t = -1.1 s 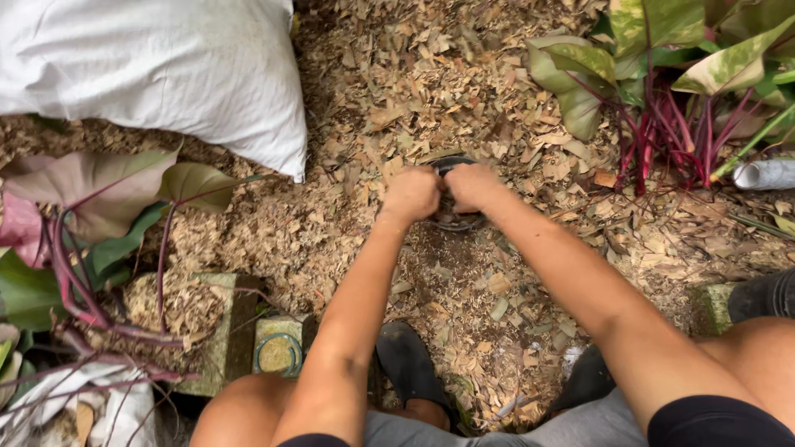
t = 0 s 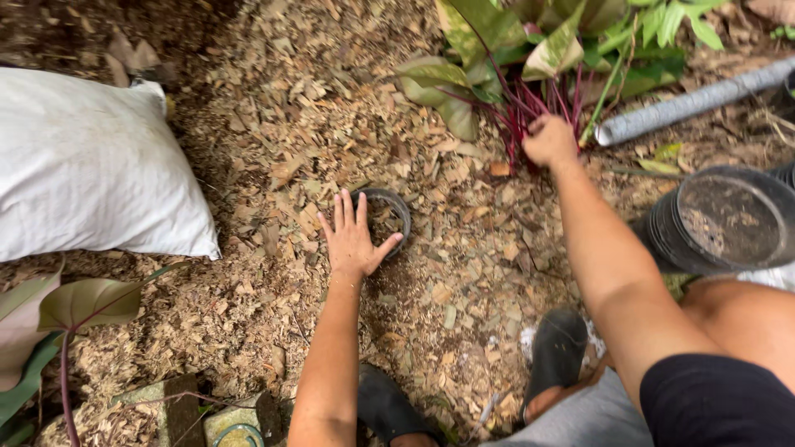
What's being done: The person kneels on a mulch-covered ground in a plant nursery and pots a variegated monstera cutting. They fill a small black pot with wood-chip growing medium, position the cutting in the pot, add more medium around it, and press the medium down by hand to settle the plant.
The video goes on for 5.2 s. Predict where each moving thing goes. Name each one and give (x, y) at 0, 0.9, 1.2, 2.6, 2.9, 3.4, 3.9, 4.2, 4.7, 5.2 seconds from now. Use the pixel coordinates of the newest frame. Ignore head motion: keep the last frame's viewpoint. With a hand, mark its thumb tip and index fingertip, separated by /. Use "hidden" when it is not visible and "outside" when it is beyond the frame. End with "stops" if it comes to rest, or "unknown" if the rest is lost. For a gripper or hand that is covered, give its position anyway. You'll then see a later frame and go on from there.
variegated plant cutting with red stems: (555, 87) (567, 76) (575, 73) (573, 78) (555, 83) (546, 55) (605, 27) (594, 56) outside (585, 49)
right hand: (523, 133)/(530, 127) (540, 125)/(561, 109) (571, 106)/(589, 76) (551, 115)/(558, 108) (523, 129)/(558, 99) (542, 99)/(565, 88) (557, 86)/(576, 69) (550, 102)/(567, 84) outside (550, 105)/(565, 89)

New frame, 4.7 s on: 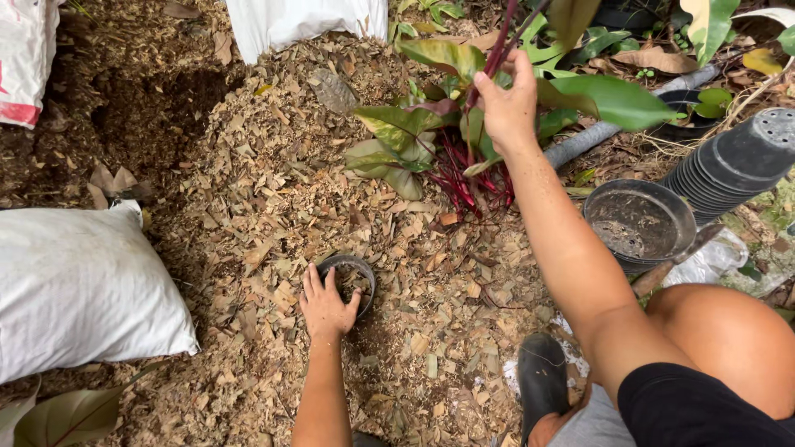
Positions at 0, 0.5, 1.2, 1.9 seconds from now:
variegated plant cutting with red stems: (499, 52) (480, 115) (523, 97) (530, 92)
right hand: (478, 79)/(493, 65) (466, 159)/(476, 146) (515, 116)/(509, 111) (549, 84)/(535, 79)

